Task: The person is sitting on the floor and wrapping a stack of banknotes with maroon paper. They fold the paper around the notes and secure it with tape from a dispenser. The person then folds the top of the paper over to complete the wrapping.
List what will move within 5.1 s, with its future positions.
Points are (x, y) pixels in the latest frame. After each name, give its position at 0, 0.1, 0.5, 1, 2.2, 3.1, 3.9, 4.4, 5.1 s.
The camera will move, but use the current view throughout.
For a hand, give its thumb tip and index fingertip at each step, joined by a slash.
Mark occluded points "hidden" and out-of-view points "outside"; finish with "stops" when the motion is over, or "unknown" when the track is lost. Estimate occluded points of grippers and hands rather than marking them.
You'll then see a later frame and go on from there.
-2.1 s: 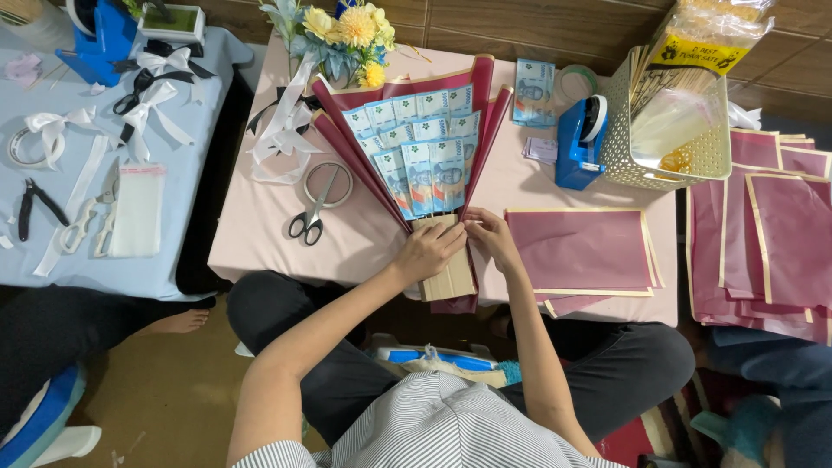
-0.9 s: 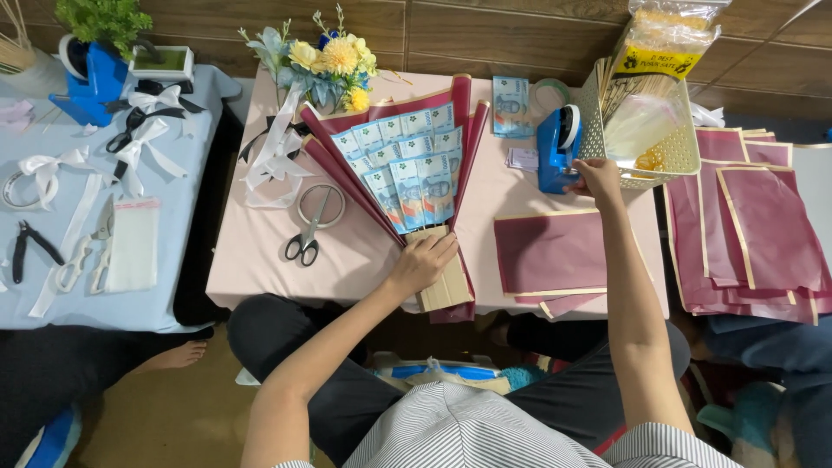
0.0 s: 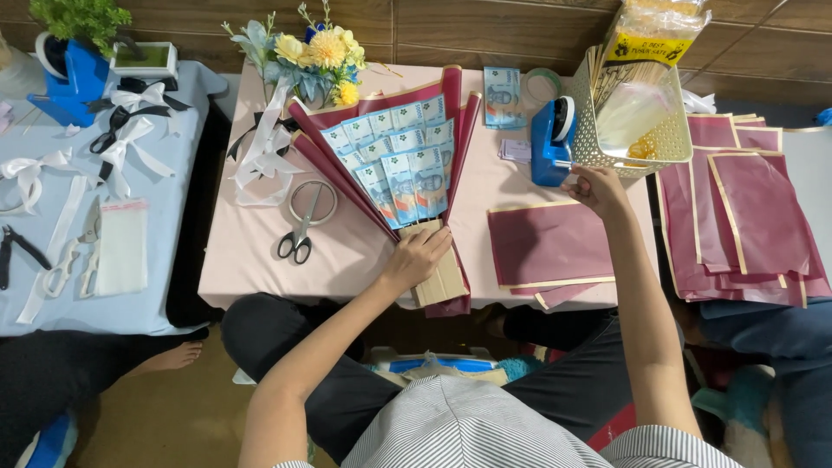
strip of clear tape: hidden hidden (567, 166) (568, 168) (564, 173) (550, 196) (455, 229) (451, 227) hidden
left hand: (438, 247)/(448, 239) (438, 247)/(449, 239) (439, 247)/(449, 240) (440, 247)/(449, 239) (440, 247)/(450, 238) (442, 247)/(449, 239) (437, 246)/(449, 239) (433, 243)/(456, 233) (429, 241)/(454, 220)
right hand: (572, 165)/(570, 172) (571, 170)/(570, 175) (564, 174)/(563, 178) (565, 177)/(563, 181) (559, 178)/(563, 183) (549, 196)/(552, 200) (466, 236)/(453, 230) (456, 231)/(445, 225) (455, 234)/(447, 226)

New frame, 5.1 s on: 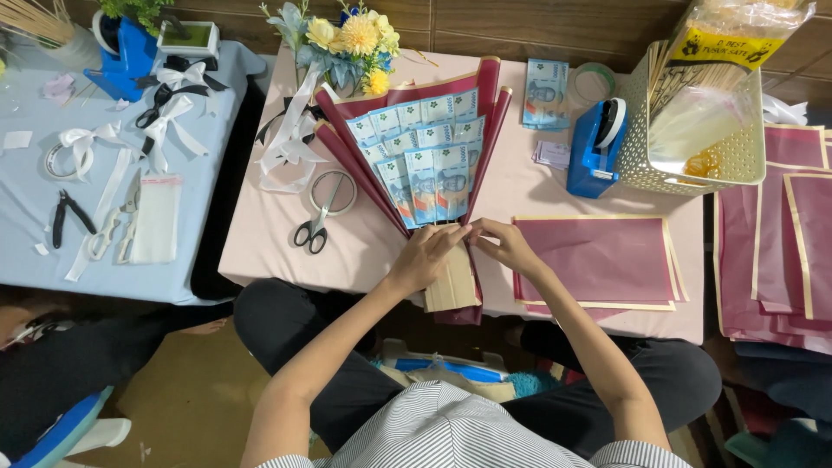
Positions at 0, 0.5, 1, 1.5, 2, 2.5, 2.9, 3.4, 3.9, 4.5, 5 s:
left hand: (443, 245)/(471, 228) (445, 246)/(472, 228) (447, 247)/(470, 237) (448, 247)/(466, 238) (449, 250)/(466, 238) (448, 250)/(466, 239) (449, 250)/(468, 238) (449, 251)/(465, 225) (447, 258)/(458, 245) (428, 258)/(405, 233) (449, 254)/(400, 236)
right hand: (472, 241)/(463, 232) (473, 239)/(466, 227) (471, 238)/(466, 225) (469, 239)/(475, 228) (468, 239)/(474, 234) (471, 247)/(469, 234) (468, 248)/(467, 232) (466, 249)/(466, 232) (461, 253)/(468, 232) (458, 257)/(466, 233) (461, 263)/(479, 234)

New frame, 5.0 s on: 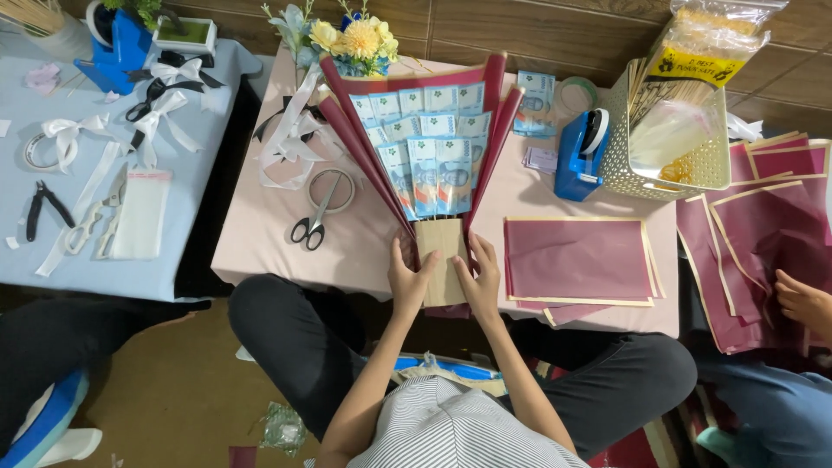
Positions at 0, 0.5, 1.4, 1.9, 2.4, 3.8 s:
banknote bouquet in maroon paper: (430, 174) (441, 144) (441, 146) (435, 146) (429, 151) (419, 142)
left hand: (446, 245)/(397, 230) (445, 248)/(421, 221) (443, 245)/(418, 220) (440, 244)/(414, 220) (435, 240)/(408, 220) (430, 241)/(399, 215)
right hand: (456, 257)/(473, 229) (468, 255)/(490, 225) (468, 255)/(487, 227) (466, 254)/(482, 228) (461, 251)/(472, 224) (449, 248)/(453, 224)

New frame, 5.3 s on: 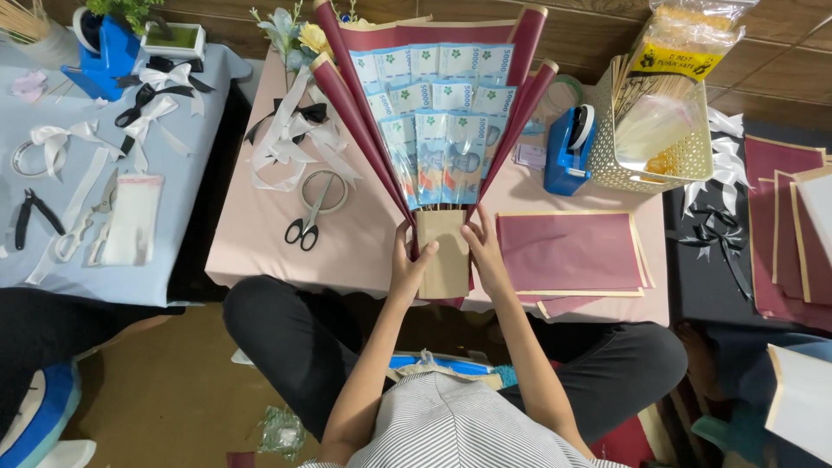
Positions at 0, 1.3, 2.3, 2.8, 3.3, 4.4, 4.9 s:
banknote bouquet in maroon paper: (441, 151) (434, 157) (439, 166) (433, 167) (433, 150) (413, 141) (418, 137)
left hand: (435, 237)/(410, 213) (434, 237)/(410, 215) (441, 239)/(412, 218) (441, 236)/(408, 217) (427, 232)/(407, 210) (428, 237)/(427, 219) (449, 236)/(431, 210)
right hand: (464, 224)/(482, 200) (452, 223)/(472, 196) (452, 217)/(475, 194) (452, 220)/(472, 200) (460, 234)/(452, 221) (425, 250)/(430, 226) (444, 245)/(456, 223)

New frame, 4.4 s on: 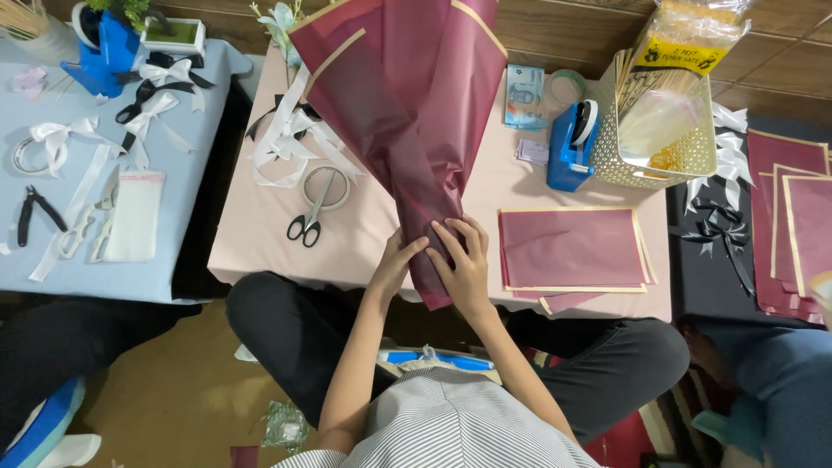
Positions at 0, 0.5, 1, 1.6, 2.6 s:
left hand: (431, 233)/(430, 216) (452, 233)/(434, 207) (442, 228)/(418, 200) (452, 236)/(427, 205) (447, 235)/(423, 204)
right hand: (429, 246)/(434, 222) (447, 242)/(459, 220) (596, 165)/(596, 160) (587, 153)/(586, 158) (576, 176)/(579, 179)

